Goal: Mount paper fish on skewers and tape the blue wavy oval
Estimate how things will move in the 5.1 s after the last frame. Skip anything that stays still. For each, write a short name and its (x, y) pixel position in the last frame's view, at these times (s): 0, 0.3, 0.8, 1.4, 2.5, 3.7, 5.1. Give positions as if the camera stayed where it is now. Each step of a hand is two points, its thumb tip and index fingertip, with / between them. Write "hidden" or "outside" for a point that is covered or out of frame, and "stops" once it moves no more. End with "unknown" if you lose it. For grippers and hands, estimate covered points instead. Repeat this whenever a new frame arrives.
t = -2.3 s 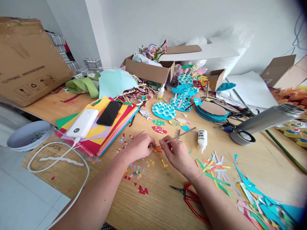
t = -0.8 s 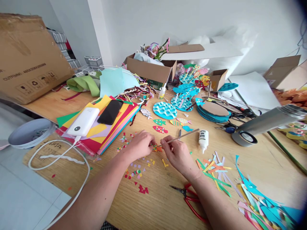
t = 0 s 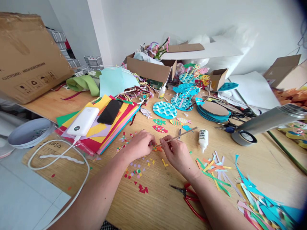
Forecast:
orange dotted paper fish: (157, 148) (157, 148) (157, 148) (157, 148) (156, 147) (156, 147) (157, 136)
wooden skewer: (176, 137) (175, 137) (174, 137) (178, 136) (164, 152) (165, 151) (168, 151)
left hand: (150, 145)/(154, 147) (151, 143)/(155, 145) (154, 143)/(154, 144) (155, 143)/(154, 143) (150, 145)/(152, 143) (150, 144)/(152, 143) (158, 134)/(156, 130)
right hand: (161, 140)/(165, 152) (161, 140)/(164, 151) (160, 141)/(161, 149) (161, 140)/(165, 151) (165, 147)/(161, 146) (167, 146)/(162, 144) (160, 140)/(166, 137)

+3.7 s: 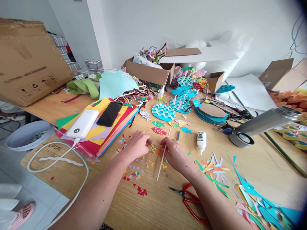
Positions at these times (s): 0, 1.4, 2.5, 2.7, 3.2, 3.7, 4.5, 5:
orange dotted paper fish: (154, 149) (155, 138) (158, 141) (158, 141) (157, 140) (156, 144) (156, 143) (155, 141)
wooden skewer: (164, 153) (166, 153) (167, 150) (167, 150) (210, 145) (197, 139) (196, 138) (163, 146)
left hand: (149, 146)/(151, 145) (156, 136)/(155, 132) (159, 140)/(158, 134) (159, 140)/(159, 134) (157, 138)/(157, 133) (157, 140)/(156, 137) stops
right hand: (165, 148)/(161, 146) (159, 142)/(164, 138) (161, 141)/(166, 136) (161, 142)/(165, 136) (194, 128)/(182, 123) (174, 133)/(168, 151) (178, 132)/(167, 141) (166, 144)/(161, 143)

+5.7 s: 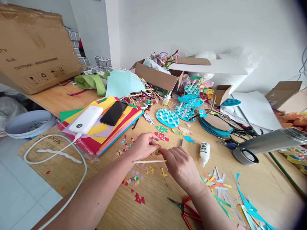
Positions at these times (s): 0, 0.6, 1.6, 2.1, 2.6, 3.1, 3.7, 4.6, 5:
wooden skewer: (154, 161) (155, 164) (155, 164) (155, 164) (166, 161) (179, 144) (179, 143) (178, 144) (181, 143)

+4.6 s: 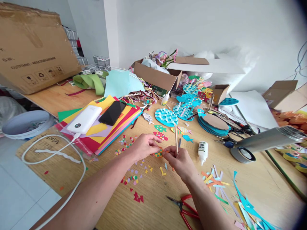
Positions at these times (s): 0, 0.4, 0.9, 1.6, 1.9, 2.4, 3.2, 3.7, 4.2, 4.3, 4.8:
orange dotted paper fish: (158, 153) (159, 150) (160, 153) (159, 150) (159, 150) (159, 150) (167, 145) stops
wooden skewer: (177, 143) (179, 142) (183, 142) (181, 144) (182, 144) (181, 145) (187, 144) stops
left hand: (162, 150)/(163, 144) (161, 149)/(162, 142) (162, 152)/(164, 147) (162, 147)/(161, 147) (163, 148)/(163, 148) (163, 152)/(160, 153) (163, 146)/(165, 149) (164, 146)/(165, 150) stops
right hand: (161, 152)/(163, 156) (164, 149)/(164, 156) (164, 147)/(164, 151) (163, 149)/(164, 152) (163, 149)/(164, 152) (162, 152)/(165, 154) (168, 146)/(168, 150) (168, 147)/(166, 151) stops

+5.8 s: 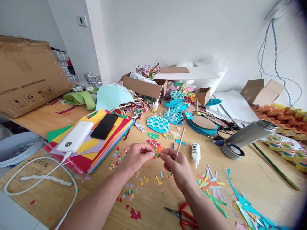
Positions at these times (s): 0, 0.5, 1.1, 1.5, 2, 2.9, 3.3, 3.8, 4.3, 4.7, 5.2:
orange dotted paper fish: (157, 152) (155, 146) (160, 149) (160, 151) (161, 150) (154, 147) (155, 150) (154, 151) stops
left hand: (156, 153)/(156, 155) (153, 148)/(153, 150) (155, 155)/(159, 156) (156, 156)/(160, 157) (156, 156)/(160, 157) (156, 152)/(154, 145) (157, 153)/(158, 153) (158, 153)/(158, 153) (158, 153)/(158, 154) (159, 154)/(158, 155) (158, 153)/(156, 156)
right hand: (159, 152)/(160, 156) (164, 147)/(165, 150) (159, 150)/(160, 157) (159, 152)/(161, 157) (160, 152)/(161, 158) (159, 151)/(161, 157) (157, 151)/(158, 156) (157, 151)/(158, 157) (156, 152)/(157, 158) stops

